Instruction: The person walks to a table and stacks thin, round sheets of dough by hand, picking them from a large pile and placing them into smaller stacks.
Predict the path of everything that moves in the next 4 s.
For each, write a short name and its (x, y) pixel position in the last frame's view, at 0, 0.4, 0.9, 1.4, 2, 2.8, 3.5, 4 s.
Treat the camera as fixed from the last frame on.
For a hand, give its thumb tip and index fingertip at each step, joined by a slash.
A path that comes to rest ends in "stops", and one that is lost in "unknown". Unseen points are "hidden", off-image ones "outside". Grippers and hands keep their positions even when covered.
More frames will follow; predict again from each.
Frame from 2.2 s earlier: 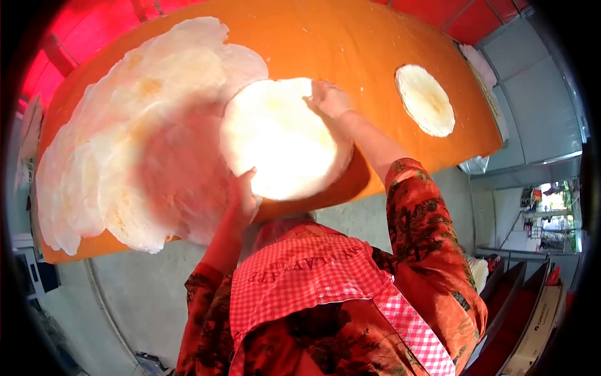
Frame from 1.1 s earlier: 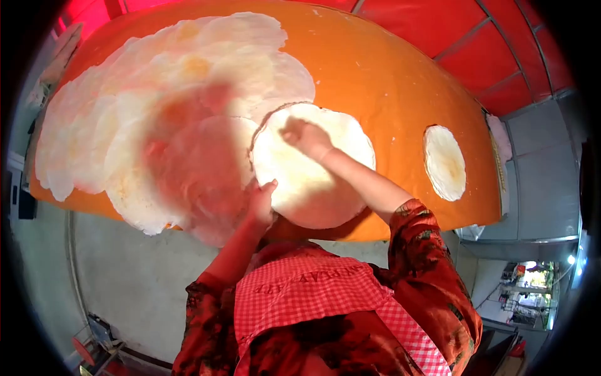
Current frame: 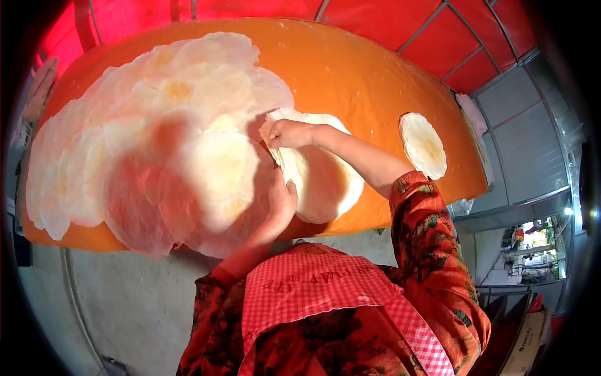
thick stack of round dough sheets: (316, 167) (311, 167) (310, 162) (327, 162) (343, 134) (339, 157) (347, 155) (349, 155)
left hand: (292, 182)/(283, 167) (283, 183)/(276, 168) (286, 179)/(271, 163) (311, 173)/(299, 153) (302, 154)/(304, 151) (295, 175)/(293, 170) (297, 168)/(298, 164) (299, 148)/(301, 154)
right hand: (269, 145)/(277, 150) (278, 146)/(281, 154) (355, 94)/(352, 94) (276, 149)/(266, 135) (393, 143)/(387, 136) (378, 148)/(370, 150) (387, 148)/(380, 142) (375, 185)/(371, 181)

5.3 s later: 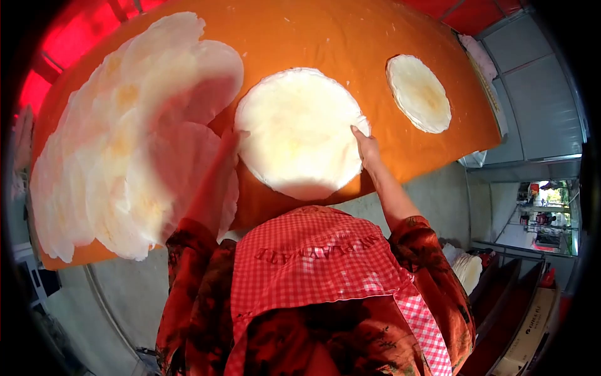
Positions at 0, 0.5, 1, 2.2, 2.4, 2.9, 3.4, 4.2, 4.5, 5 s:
thick stack of round dough sheets: (301, 133) (306, 131) (304, 130) (302, 126) (301, 125) (305, 129) (308, 129) (328, 117) (328, 115) (332, 112)
left hand: (248, 132)/(247, 127) (254, 136)/(252, 129) (245, 126)/(248, 129) (239, 124)/(246, 124) (236, 123)/(244, 122) (255, 140)/(251, 132) (251, 139)/(244, 127) (304, 157)/(300, 150) (307, 160)/(304, 152) (321, 162)/(322, 156)
right hand: (352, 128)/(351, 133) (360, 123)/(358, 123) (343, 147)/(355, 129) (303, 172)/(296, 159) (290, 176)/(287, 163) (365, 149)/(369, 146) (360, 135)/(352, 137) (370, 101)/(368, 99) (372, 104)/(370, 97) (373, 117)/(378, 121)

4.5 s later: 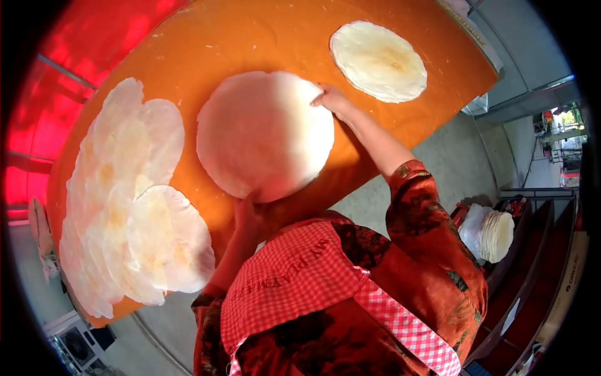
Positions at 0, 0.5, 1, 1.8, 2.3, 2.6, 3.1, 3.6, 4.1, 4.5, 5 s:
thick stack of round dough sheets: (265, 136) (266, 132) (259, 135) (252, 137) (246, 139) (253, 135) (263, 131) stops
left hand: (258, 190)/(256, 181) (267, 191)/(269, 182) (237, 193)/(234, 189) (213, 167)/(200, 158) (199, 153)/(194, 152) (206, 146)/(203, 145) (213, 140)/(208, 138) (210, 139)/(204, 137) (206, 141)/(200, 131) (215, 135)/(211, 131) (210, 136)/(208, 138)
right hand: (310, 103)/(309, 94) (318, 115)/(329, 116) (318, 119)/(326, 120) (312, 119)/(317, 100) (281, 144)/(281, 127) (291, 140)/(292, 125) (325, 128)/(334, 122) stops

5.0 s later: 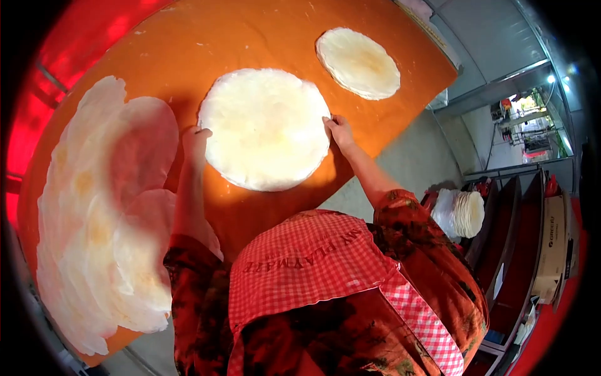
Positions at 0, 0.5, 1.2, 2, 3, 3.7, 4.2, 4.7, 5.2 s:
thick stack of round dough sheets: (265, 129) (263, 130) (257, 133) (262, 133) (268, 116) stops
thin bunch of round dough sheets: (164, 244) (164, 244) (164, 244) (164, 244) (153, 262) (80, 142) (127, 155) (126, 154) (73, 75)
left hand: (209, 132)/(207, 134) (211, 126)/(198, 116) (202, 131)/(188, 123) (260, 206)/(253, 196) (166, 333)/(166, 319) (120, 237)/(121, 230) (122, 219)/(124, 217) (115, 216)/(116, 212) (87, 204)/(89, 198)
right hand: (324, 120)/(326, 121) (331, 115)/(326, 116) (312, 107)/(313, 103) (211, 94)/(208, 90) (197, 307)/(178, 300) (85, 198)/(81, 191) (133, 181)/(124, 178) (144, 200)/(130, 188) unknown

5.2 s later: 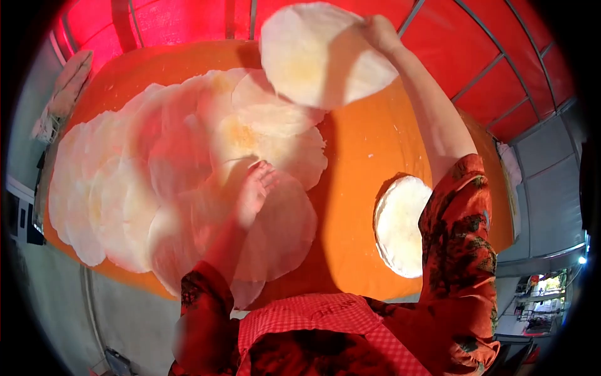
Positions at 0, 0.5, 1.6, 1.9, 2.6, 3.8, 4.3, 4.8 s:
thin bunch of round dough sheets: (326, 56) (282, 97) (281, 97) (272, 82) (263, 216) (242, 229) (240, 226) (247, 223)
left hand: (263, 168)/(265, 164) (252, 131)/(255, 131) (253, 178)/(254, 171) (243, 226)/(244, 216) (234, 256)/(249, 243) (215, 261)/(214, 257) (216, 262)/(211, 260) (216, 261)/(214, 255)
right hand: (360, 27)/(359, 26) (288, 129)/(283, 119) (281, 128)/(273, 114) (297, 93)/(289, 90) (292, 258)/(278, 246) (226, 189)/(224, 188) (216, 157)/(215, 155) (282, 148)/(280, 143)

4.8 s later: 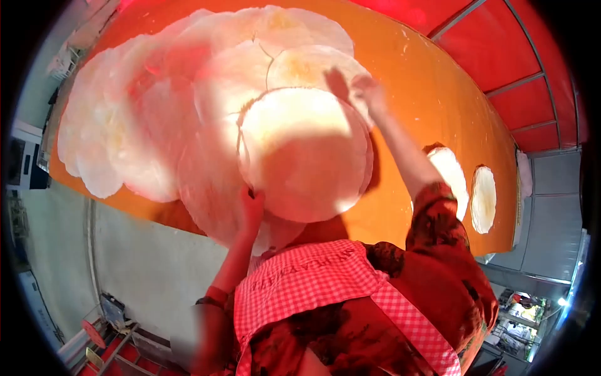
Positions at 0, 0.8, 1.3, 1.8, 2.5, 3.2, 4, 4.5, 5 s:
thin bunch of round dough sheets: (305, 154) (306, 160) (304, 158) (306, 161) (305, 162) (314, 153) (333, 86) stops
left hand: (261, 192)/(258, 186) (248, 179)/(266, 176) (250, 181)/(264, 177) (251, 188)/(262, 180) (256, 181)/(264, 177) (295, 193)/(298, 176) (283, 108)/(279, 104) (283, 103)/(282, 103) (290, 104)/(294, 100)
right hand: (353, 87)/(352, 83) (321, 203)/(327, 192) (355, 177)/(361, 178) (367, 177)/(367, 177) (271, 186)/(278, 177) (285, 152)/(295, 148) (321, 119)/(319, 109) (314, 122)/(313, 107) (311, 127)/(312, 111)

